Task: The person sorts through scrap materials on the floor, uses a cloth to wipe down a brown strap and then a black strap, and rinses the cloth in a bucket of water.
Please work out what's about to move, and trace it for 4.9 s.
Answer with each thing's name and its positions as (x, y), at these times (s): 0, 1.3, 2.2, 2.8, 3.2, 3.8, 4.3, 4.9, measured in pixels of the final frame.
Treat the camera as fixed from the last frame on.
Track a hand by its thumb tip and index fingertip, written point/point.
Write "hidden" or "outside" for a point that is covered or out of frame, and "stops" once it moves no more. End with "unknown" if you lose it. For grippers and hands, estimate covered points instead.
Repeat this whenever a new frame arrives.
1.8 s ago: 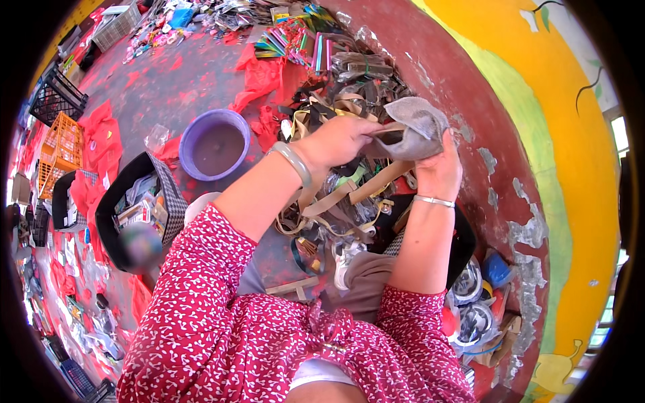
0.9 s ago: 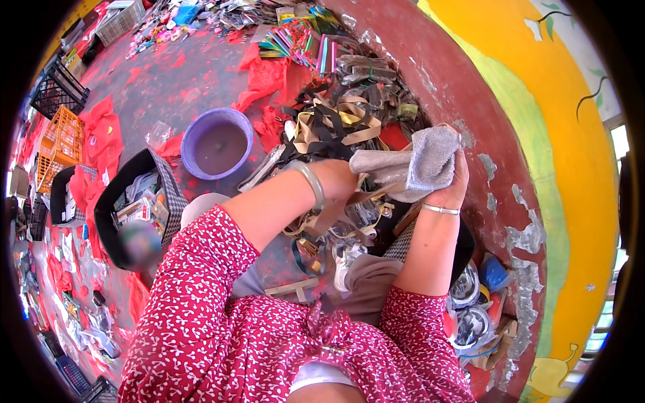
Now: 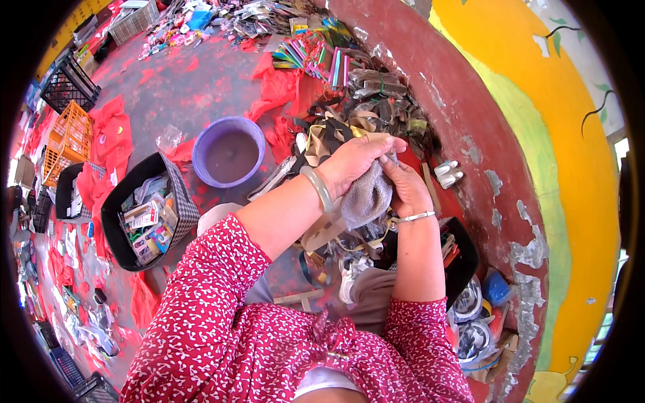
gray cloth: (367, 195) (379, 209) (364, 272) (385, 193) (374, 186) (419, 167) (412, 143) (399, 159)
brown strap: (324, 232) (390, 162) (359, 176) (372, 231) (371, 231) (355, 125) (381, 166) (377, 191)
left hand: (390, 139)/(403, 148) (394, 134)/(404, 153) (345, 98)/(357, 108) (418, 154)/(423, 172) (402, 134)/(406, 151) (361, 75)/(374, 95) (395, 126)/(401, 126) (400, 139)/(412, 136)
right hand: (382, 156)/(374, 153) (393, 180)/(384, 174) (371, 242)/(361, 244) (401, 169)/(396, 162) (385, 166)/(379, 160) (452, 159)/(443, 154) (423, 147)/(414, 134) (399, 158)/(396, 145)

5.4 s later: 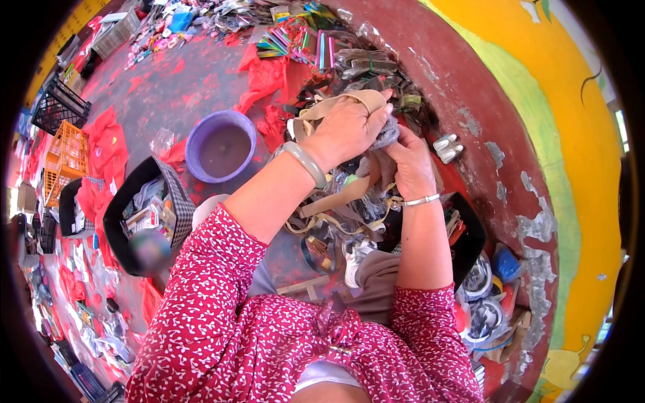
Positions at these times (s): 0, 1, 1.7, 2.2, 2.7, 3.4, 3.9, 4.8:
gray cloth: (385, 137) (356, 143) (360, 200) (384, 207) (385, 165) (339, 211) (387, 215) (420, 157)
brown strap: (365, 179) (355, 180) (350, 132) (354, 141) (350, 202) (306, 138) (323, 138) (376, 126)
left hand: (388, 110)/(388, 92) (368, 88)/(378, 105) (337, 81)/(350, 88) (313, 71)/(335, 77) (395, 114)/(412, 137) (269, 68)/(289, 65) (250, 59)/(275, 61) (366, 136)/(372, 139)
right hand: (379, 138)/(377, 125) (359, 141)/(353, 133) (360, 183)/(350, 178) (383, 210)/(376, 203) (392, 151)/(386, 142) (336, 207)/(327, 199) (385, 216)/(376, 208) (447, 136)/(433, 130)

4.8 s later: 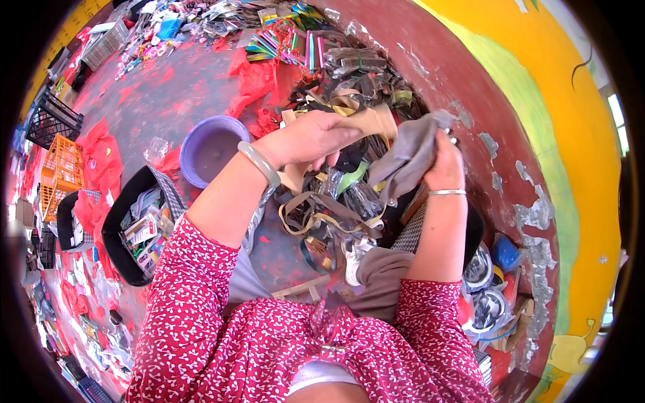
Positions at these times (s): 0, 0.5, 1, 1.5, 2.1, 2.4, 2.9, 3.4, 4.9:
gray cloth: (411, 151) (403, 129) (386, 123) (367, 126) (368, 139) (362, 147) (347, 167) (383, 199) (347, 182)
brown strap: (365, 123) (356, 102) (341, 157) (351, 155) (366, 116) (367, 112) (329, 103) (308, 121) (332, 123)
left hand: (355, 134)/(362, 137) (358, 117)/(369, 114) (350, 99)/(354, 111) (352, 99)/(366, 99) (364, 126)/(367, 123) (360, 114)/(367, 116) (312, 64)/(318, 68) (227, 53)/(230, 49) (327, 80)/(335, 85)
right hand: (437, 129)/(422, 123) (426, 115)/(398, 103) (388, 114)/(383, 98) (368, 126)/(360, 107) (367, 134)/(359, 122) (360, 137)/(354, 128) (342, 161)/(335, 150) (380, 205)/(381, 199) (336, 187)/(326, 177)

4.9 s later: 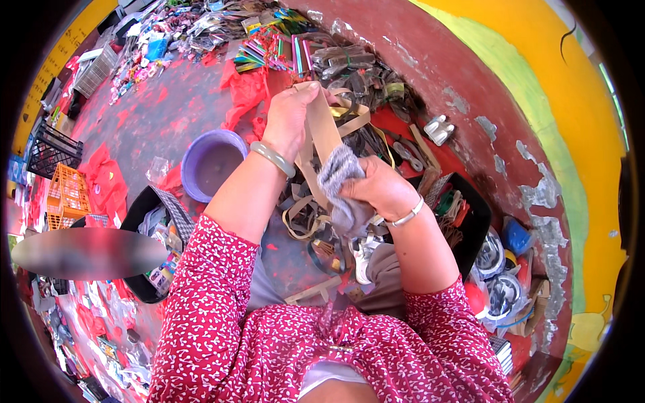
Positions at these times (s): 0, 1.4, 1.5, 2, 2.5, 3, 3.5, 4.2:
gray cloth: (343, 183) (380, 162) (369, 173) (418, 136) (356, 100) (361, 104) (365, 105) (349, 117)
brown strap: (322, 126) (379, 126) (361, 129) (341, 131) (340, 194) (339, 214) (343, 212) (334, 210)
left hand: (314, 83)/(323, 88) (345, 107)/(383, 127) (339, 89)/(384, 108) (321, 74)/(359, 78) (328, 89)/(369, 90) (341, 103)/(372, 97) (338, 105)/(367, 96) (323, 94)/(356, 86)
right hand: (332, 190)/(322, 181) (378, 167)/(365, 149) (371, 176)/(357, 165) (433, 115)/(427, 107) (368, 113)/(366, 91) (358, 109)/(365, 101) (362, 107)/(369, 102) (349, 116)/(356, 114)

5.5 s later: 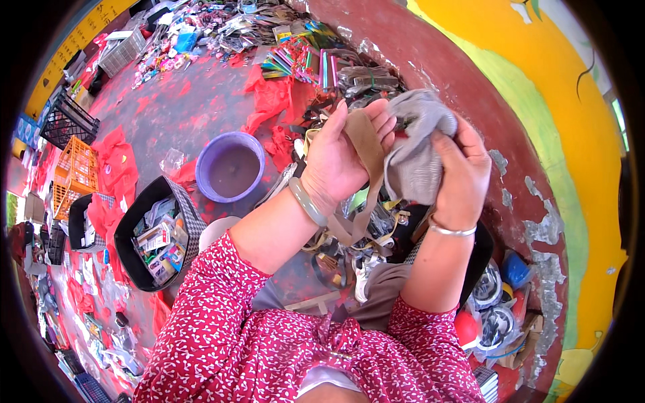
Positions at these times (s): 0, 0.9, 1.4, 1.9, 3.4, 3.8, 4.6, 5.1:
gray cloth: (416, 144) (385, 130) (394, 130) (385, 134) (411, 127) (410, 141) (357, 165) (379, 155)
brown strap: (367, 149) (350, 229) (355, 241) (360, 229) (380, 184) (369, 166) (355, 128) (344, 233)
left hand: (335, 99)/(384, 102) (361, 123)/(394, 122) (374, 135)/(403, 135) (362, 124)/(395, 126) (369, 139)/(405, 148) (346, 116)/(388, 123) (339, 108)/(375, 109) (356, 124)/(385, 122)
right hand: (435, 132)/(441, 109) (387, 133)/(395, 128) (394, 131)/(405, 131) (380, 137)/(394, 133) (417, 124)/(425, 125) (416, 128)/(427, 118) (361, 153)/(368, 148) (380, 142)/(387, 138)

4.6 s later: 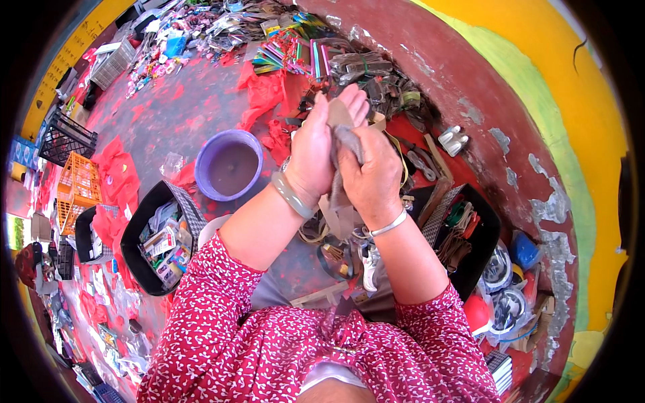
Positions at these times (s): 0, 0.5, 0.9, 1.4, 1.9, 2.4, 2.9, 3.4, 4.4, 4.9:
gray cloth: (345, 151) (367, 138) (367, 143) (344, 169) (341, 168) (358, 159) (425, 133) (396, 115) (359, 126) (345, 142)
brown strap: (340, 114) (338, 223) (341, 222) (340, 113) (344, 111) (336, 227) (363, 150) (356, 145) (349, 221) (338, 216)
left hand: (320, 94)/(359, 92) (339, 108)/(372, 104) (342, 109)/(376, 107) (319, 92)/(362, 91) (325, 94)/(366, 94) (337, 105)/(378, 109) (330, 99)/(382, 103) (333, 100)/(374, 101) (332, 109)/(365, 106) (325, 103)/(359, 105)
right hand: (348, 139)/(354, 132) (367, 125)/(373, 120) (371, 123)/(375, 119) (352, 142)/(356, 132) (352, 139)/(357, 131) (368, 130)/(370, 121) (445, 108)/(445, 104) (397, 112)/(414, 96) (356, 133)/(365, 119) (350, 146)/(356, 130)

